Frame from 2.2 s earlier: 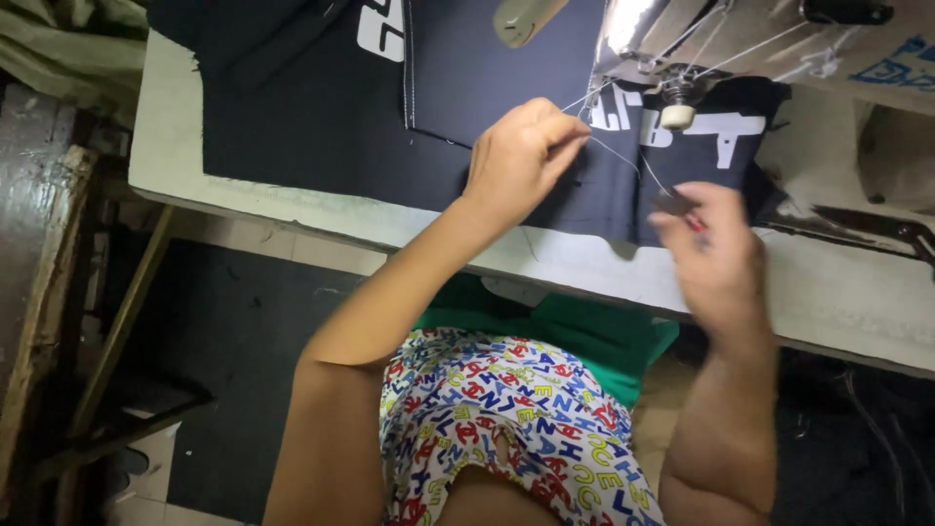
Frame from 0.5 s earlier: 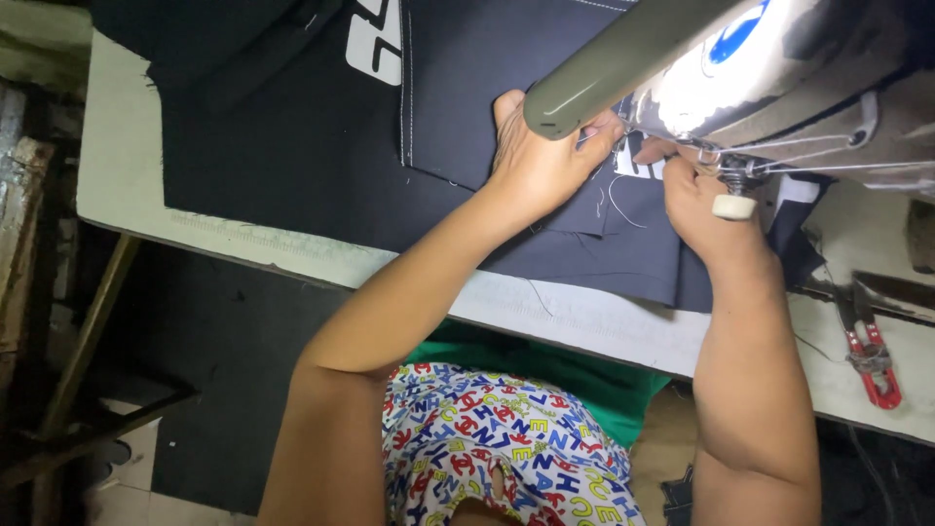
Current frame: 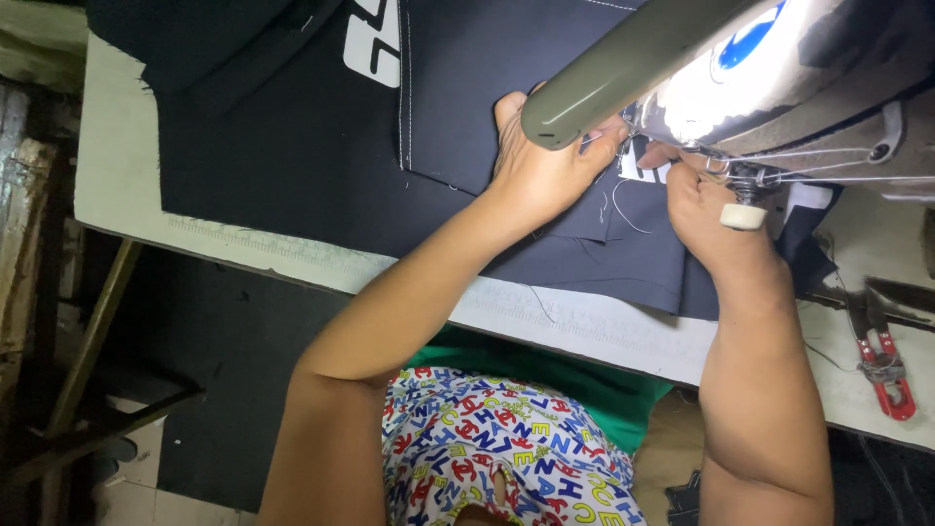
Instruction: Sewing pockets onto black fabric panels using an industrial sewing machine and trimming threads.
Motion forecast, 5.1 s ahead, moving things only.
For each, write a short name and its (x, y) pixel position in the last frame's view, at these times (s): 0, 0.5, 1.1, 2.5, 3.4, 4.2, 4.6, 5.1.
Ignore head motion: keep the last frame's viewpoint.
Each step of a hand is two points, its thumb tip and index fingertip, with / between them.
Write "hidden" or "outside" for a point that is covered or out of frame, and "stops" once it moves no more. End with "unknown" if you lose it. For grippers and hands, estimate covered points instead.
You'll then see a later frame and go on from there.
left hand: (611, 129)/(600, 152) (619, 132)/(604, 148) (622, 130)/(615, 144) (607, 152)/(603, 162) (611, 129)/(591, 151) (620, 132)/(617, 131) (618, 133)/(617, 127) (612, 129)/(611, 131)
right hand: (700, 172)/(694, 143) (673, 163)/(674, 144) (640, 153)/(648, 139) (643, 170)/(640, 160) (686, 134)/(687, 141) (672, 140)/(682, 171) (656, 147)/(682, 183) (642, 153)/(653, 153)

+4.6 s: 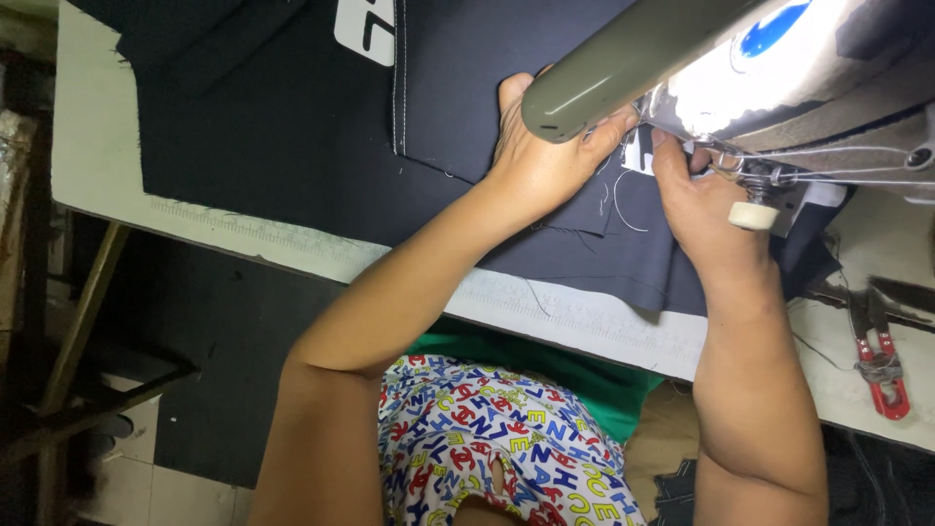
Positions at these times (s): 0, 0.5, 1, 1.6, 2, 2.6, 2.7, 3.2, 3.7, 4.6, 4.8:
white sewing thread: hidden hidden hidden hidden hidden hidden hidden (618, 132) (600, 131) (660, 226) (664, 196)
left hand: (625, 114)/(625, 108) (619, 110)/(618, 112) (617, 133)/(609, 119) (618, 124)/(618, 128) (623, 113)/(616, 109) (628, 114)/(620, 123) (626, 114)/(620, 124) (612, 94)/(609, 122) (621, 153)/(617, 125) (659, 327)/(688, 321) (674, 268)/(688, 277)
right hand: (665, 130)/(689, 170) (649, 137)/(660, 137) (656, 155)/(667, 149) (648, 142)/(664, 161) (664, 130)/(677, 110) (647, 136)/(673, 187) (646, 138)/(668, 185) (660, 135)/(674, 149) (655, 161)/(667, 163) (665, 296)/(652, 282) (729, 337)/(721, 324)

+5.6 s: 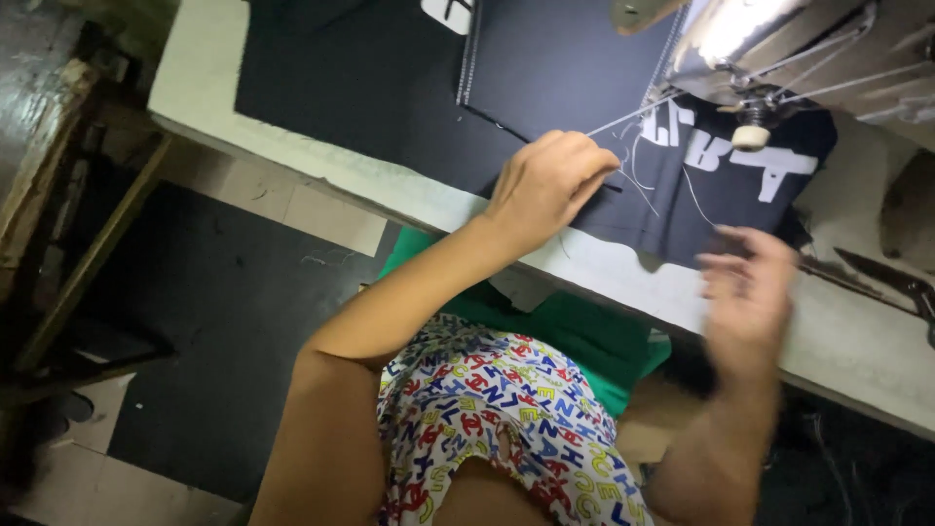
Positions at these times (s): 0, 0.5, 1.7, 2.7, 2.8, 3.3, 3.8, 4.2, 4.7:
red-handled thread snips: (733, 242) (656, 188) (834, 311) stops
black fabric panel with pocket and white lettering: (519, 99) (519, 99) (513, 95) (513, 92) (512, 93) (513, 91) (518, 94) (521, 96) (511, 122)
white sewing thread: (621, 120) (634, 118) (659, 98) hidden hidden (650, 101) (655, 106) (664, 129) (687, 102)
left hand: (608, 172)/(612, 170) (627, 147)/(619, 166) (645, 87)/(632, 93) (654, 83)/(637, 101) (654, 83)/(639, 103) (620, 89)/(633, 64) (631, 151)/(623, 151) (648, 191)/(621, 197) (615, 187)/(622, 103)
right hand: (727, 260)/(752, 238) (660, 197)/(673, 201) (703, 131)/(668, 132) (666, 101)/(669, 118) (661, 107)/(664, 130) (720, 124)/(736, 109) (740, 127)/(775, 117) (654, 140)/(660, 132) (691, 160)/(692, 148)

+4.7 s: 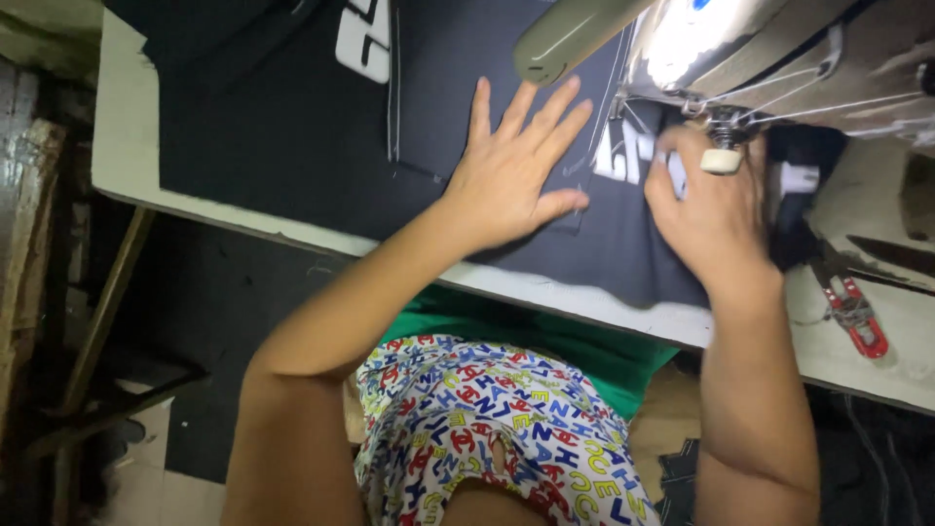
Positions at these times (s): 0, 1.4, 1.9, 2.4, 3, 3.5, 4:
red-handled thread snips: (850, 305) hidden (867, 340) (871, 313) (616, 212) (602, 211) (621, 209)
black fabric panel with pocket and white lettering: (467, 143) (467, 171) (477, 175) stops
left hand: (590, 200)/(586, 107) (551, 262)/(533, 254) (548, 175)/(557, 171) (560, 163)/(561, 173) (567, 166)/(563, 174) (571, 164)/(564, 173) (572, 160)/(564, 170)

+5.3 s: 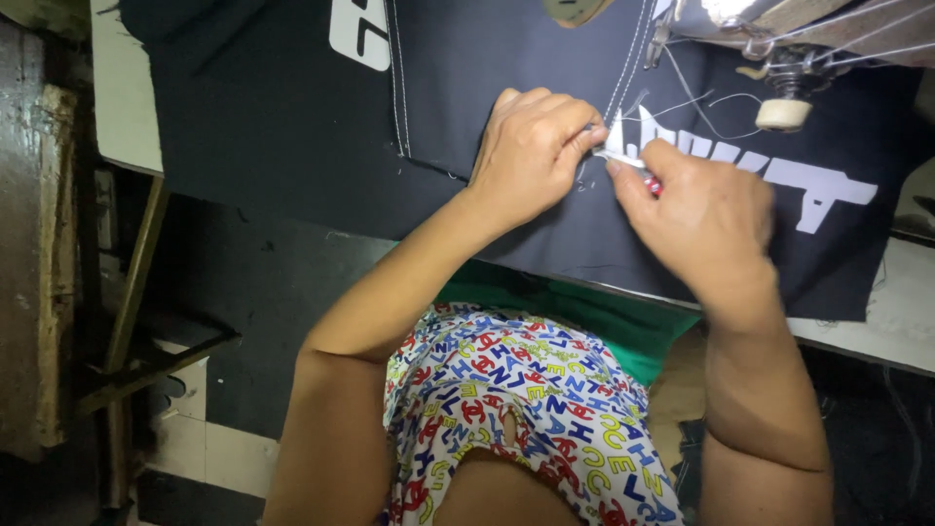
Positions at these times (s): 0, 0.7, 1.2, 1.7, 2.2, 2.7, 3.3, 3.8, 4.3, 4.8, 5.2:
red-handled thread snips: (643, 175) (591, 223) (636, 236) (915, 271) outside stops
black fabric panel with pocket and white lettering: (497, 145) (506, 145) (507, 147) (500, 135) (499, 151) (498, 150) (499, 150) (500, 151) (499, 152) (499, 148) (520, 97)
white sewing thread: (692, 98) (692, 98) (692, 98) (692, 98) (692, 98) (678, 96) (686, 100) (692, 101) (677, 76) (688, 65) (688, 65)
left hand: (599, 131)/(588, 140) (623, 119)/(600, 126) (625, 147)/(597, 129) (588, 125)/(606, 74) (613, 201)/(621, 74) (612, 213)/(621, 70) (614, 214)/(621, 70) (613, 214)/(620, 69) (616, 216)/(623, 72) (615, 211)/(631, 71) (642, 158)/(659, 9)
right hand: (617, 168)/(656, 192) (595, 214)/(621, 223) (620, 230)/(652, 229) (884, 240)/outside (814, 187)/(829, 160) (678, 97)/(667, 109) (703, 92)/(687, 96) (716, 94)/(710, 89) (654, 129)/(652, 126) (654, 148)/(643, 122) (689, 96)/(679, 56)

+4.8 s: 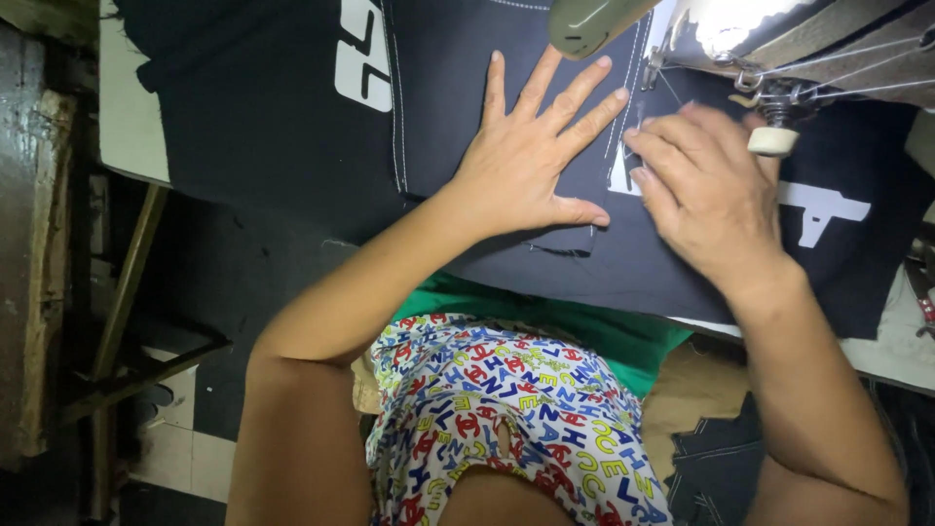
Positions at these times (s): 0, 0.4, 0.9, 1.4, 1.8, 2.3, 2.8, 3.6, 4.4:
black fabric panel with pocket and white lettering: (498, 162) (519, 114) (518, 107) (517, 102) stops
left hand: (609, 225)/(626, 92) (635, 174)/(651, 36) (638, 169)/(657, 30) (631, 143)/(646, 35) (600, 141)/(618, 117) (600, 126)/(607, 131) (647, 102)/(640, 115) (624, 124)/(620, 129) (605, 347)/(599, 326)
right hand: (647, 166)/(636, 140) (680, 118)/(671, 79) (838, 174)/(855, 153) unknown

